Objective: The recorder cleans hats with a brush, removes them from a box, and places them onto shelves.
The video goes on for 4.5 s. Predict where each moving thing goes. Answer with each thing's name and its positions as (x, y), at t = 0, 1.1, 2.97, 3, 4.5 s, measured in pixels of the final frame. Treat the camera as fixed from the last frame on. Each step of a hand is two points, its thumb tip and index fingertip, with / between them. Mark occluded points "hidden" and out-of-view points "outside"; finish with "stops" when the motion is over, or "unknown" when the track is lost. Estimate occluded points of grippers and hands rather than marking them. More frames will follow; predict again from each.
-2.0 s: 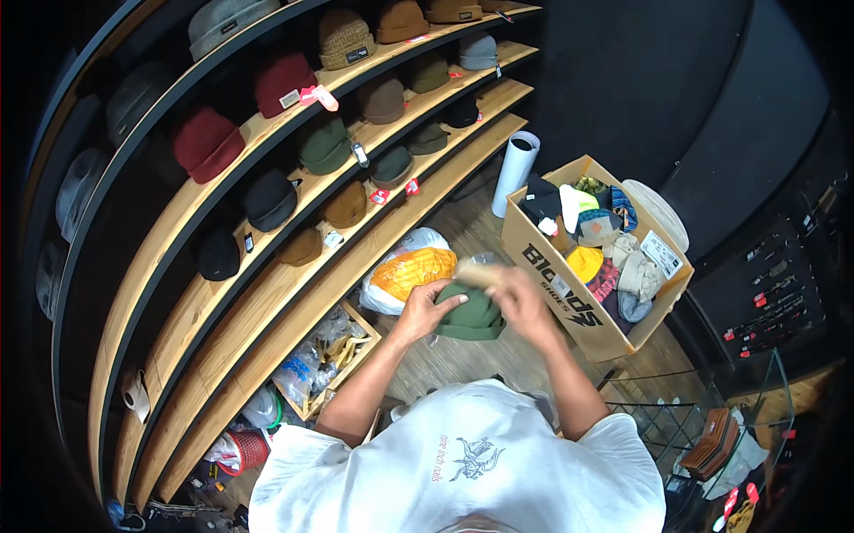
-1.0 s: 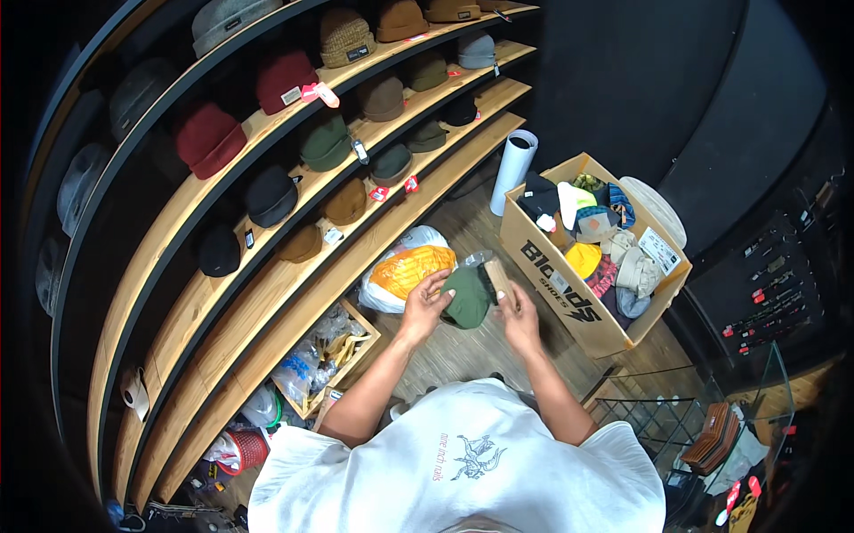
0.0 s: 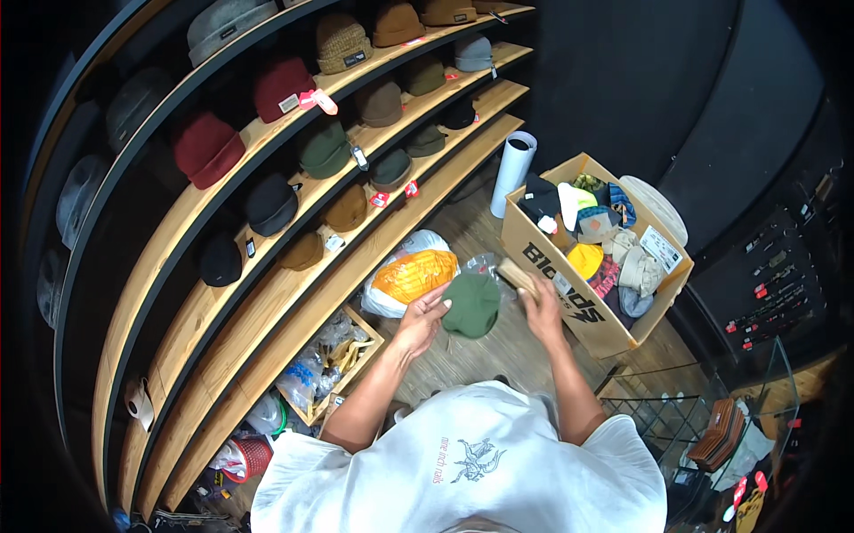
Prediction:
green knit beanie with white label: (470, 304) (448, 294) (465, 311) (464, 312) (481, 276)
wooden brush with black bristles: (516, 277) (510, 283) (496, 267) (503, 266) (468, 295)
left hand: (449, 304)/(453, 284) (430, 298)/(430, 277) (449, 307)/(455, 292) (449, 305)/(455, 290) (449, 289)/(457, 279)
right hand: (516, 294)/(520, 277) (515, 294)/(510, 286) (494, 290)/(494, 271) (500, 287)/(500, 268) (475, 312)/(479, 293)

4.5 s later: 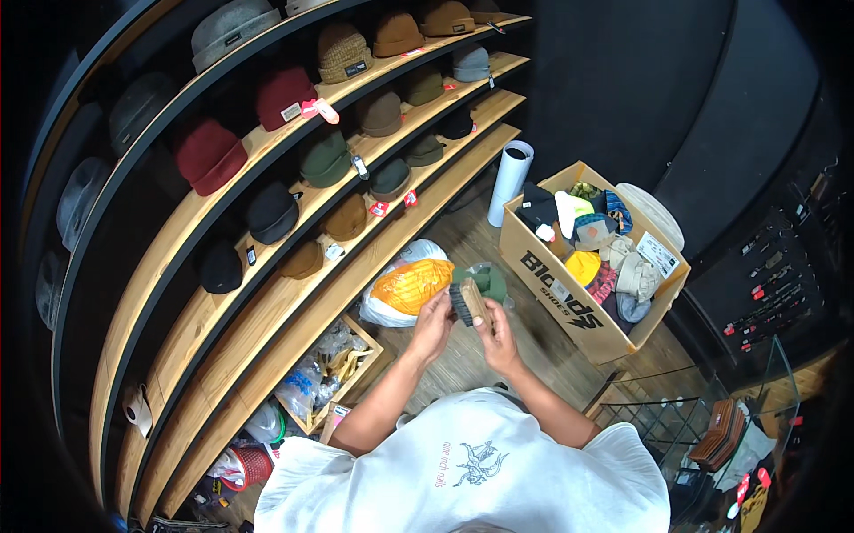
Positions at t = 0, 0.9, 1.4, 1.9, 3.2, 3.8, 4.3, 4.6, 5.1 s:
green knit beanie with white label: (482, 284) (477, 314) (496, 313) (470, 321) (534, 299) (563, 335) (565, 339) (532, 316) (509, 302)
wooden brush with black bristles: (470, 302) (496, 287) (548, 299) (519, 312) (560, 335) (579, 314) (582, 305) (561, 288) (551, 293)
left hand: (450, 297)/(458, 287) (462, 292)/(470, 288) (470, 298)/(480, 296) (438, 307)/(447, 301) (526, 282)/(540, 260) (548, 284)/(545, 290) (551, 305)/(551, 318) (529, 294)/(536, 294) (493, 294)/(500, 285)
right hand: (477, 319)/(480, 300) (502, 305)/(511, 284) (543, 314)/(554, 303) (526, 322)/(510, 311) (571, 352)/(559, 320) (596, 328)/(576, 306) (596, 313)/(584, 293) (571, 308)/(576, 287) (545, 305)/(555, 294)

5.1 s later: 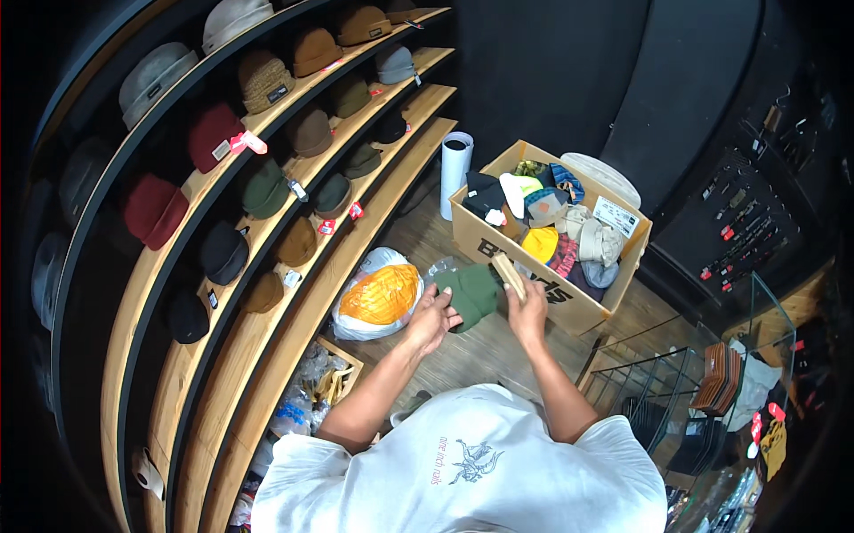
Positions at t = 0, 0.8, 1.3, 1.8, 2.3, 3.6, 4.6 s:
green knit beanie with white label: (467, 294) (464, 301) (463, 280) (467, 304) (472, 312) (342, 382) (297, 390)
wooden brush with black bristles: (507, 277) (504, 293) (496, 273) (498, 292) (499, 280) (342, 393) (256, 338)
left hand: (449, 290)/(454, 280) (440, 284)/(453, 282) (432, 275)/(442, 266) (442, 286)/(460, 280) (449, 316)/(461, 305) (324, 396)/(348, 387) (283, 399)/(296, 391)
right hand: (503, 291)/(511, 277) (512, 302)/(505, 291) (506, 285)/(502, 271) (509, 297)/(496, 287) (507, 286)/(501, 281) (364, 397)/(366, 379) (254, 346)/(257, 330)

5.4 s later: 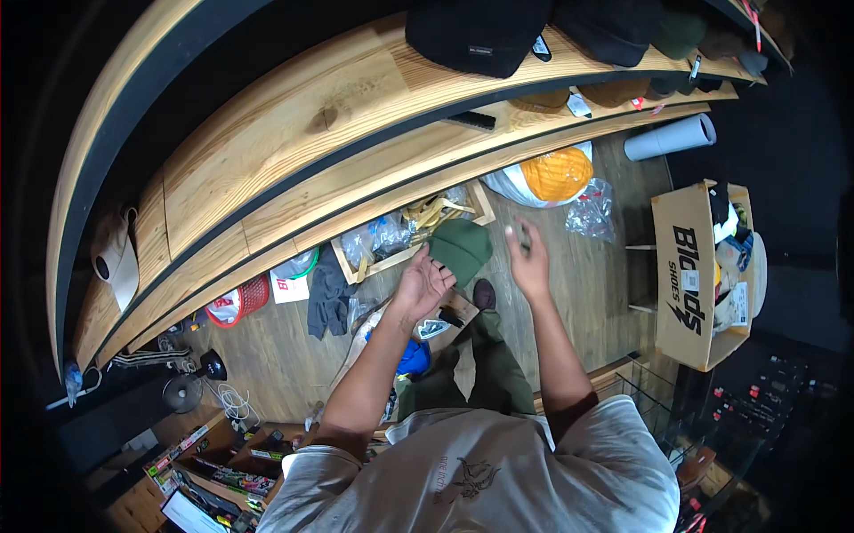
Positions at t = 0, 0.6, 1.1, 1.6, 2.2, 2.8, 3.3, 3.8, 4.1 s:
green knit beanie with white label: (459, 251) (455, 254) (428, 242) (441, 211) (430, 208) stops
left hand: (423, 244)/(449, 243) (435, 259)/(441, 249) (409, 244)/(417, 239) (425, 211)/(433, 207) (414, 211)/(421, 206) stops
right hand: (505, 231)/(515, 216) (490, 238)/(481, 246) (459, 227)/(461, 225) (451, 203)/(457, 195) (452, 197)/(458, 195) (449, 200)/(455, 197) (443, 198)/(447, 181) (453, 200)/(457, 192) (455, 193)/(456, 188)

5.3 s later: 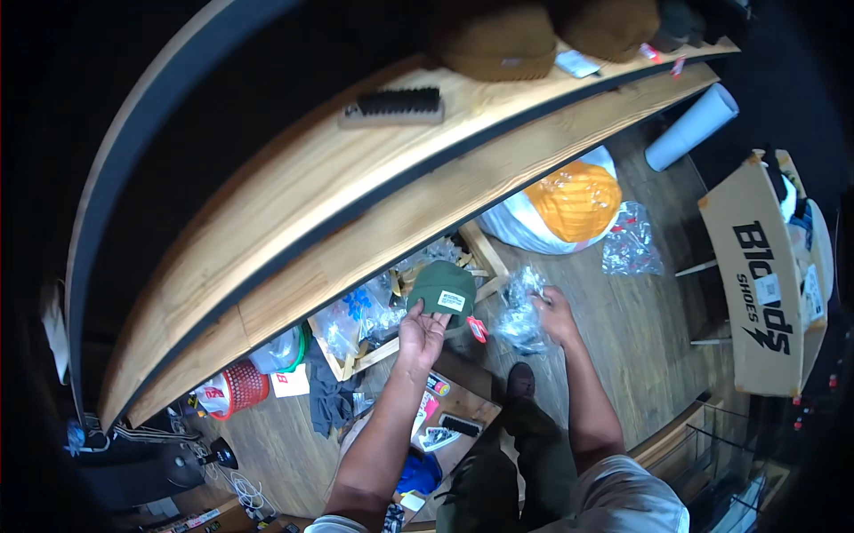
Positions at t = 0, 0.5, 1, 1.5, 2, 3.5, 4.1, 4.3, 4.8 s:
green knit beanie with white label: (442, 292) (569, 307) (809, 294) hidden hidden hidden hidden hidden hidden
crumpled clear plastic bag: (522, 312) (534, 440) (714, 486) hidden hidden hidden hidden hidden hidden
left hand: (417, 300)/(428, 290) (517, 322)/(540, 307) (770, 387)/(782, 353) unknown
right hand: (529, 298)/(527, 296) (546, 405)/(546, 386) (759, 424)/(778, 396) unknown

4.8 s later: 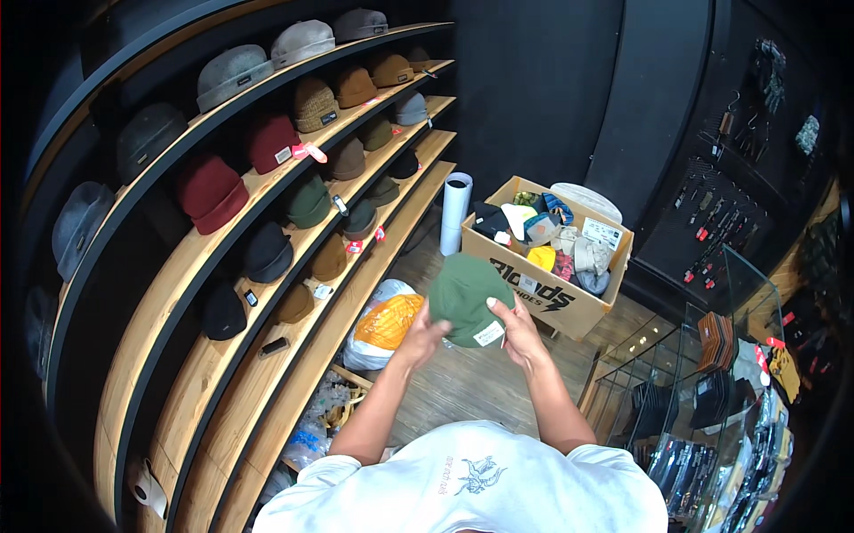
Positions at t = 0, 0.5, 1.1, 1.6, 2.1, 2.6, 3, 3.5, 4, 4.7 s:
green knit beanie with white label: (470, 298) (462, 329) (482, 320) (478, 313) (471, 301) (480, 302) (464, 308) (444, 316) (454, 316) (450, 312)
left hand: (443, 316)/(446, 284) (440, 321)/(450, 317) (444, 316)/(458, 316) (428, 311)/(452, 309) (435, 324)/(444, 321) (437, 327)/(446, 321) (428, 315)/(447, 313) (425, 304)/(428, 296) (442, 318)/(444, 309) (444, 315)/(434, 305)
right hand: (491, 302)/(487, 286) (482, 344)/(482, 311) (517, 322)/(492, 306) (513, 318)/(488, 309) (493, 318)/(484, 310) (500, 312)/(488, 308) (487, 319)/(479, 310) (471, 341)/(463, 321) (463, 323)/(455, 312) (450, 323)/(455, 302)

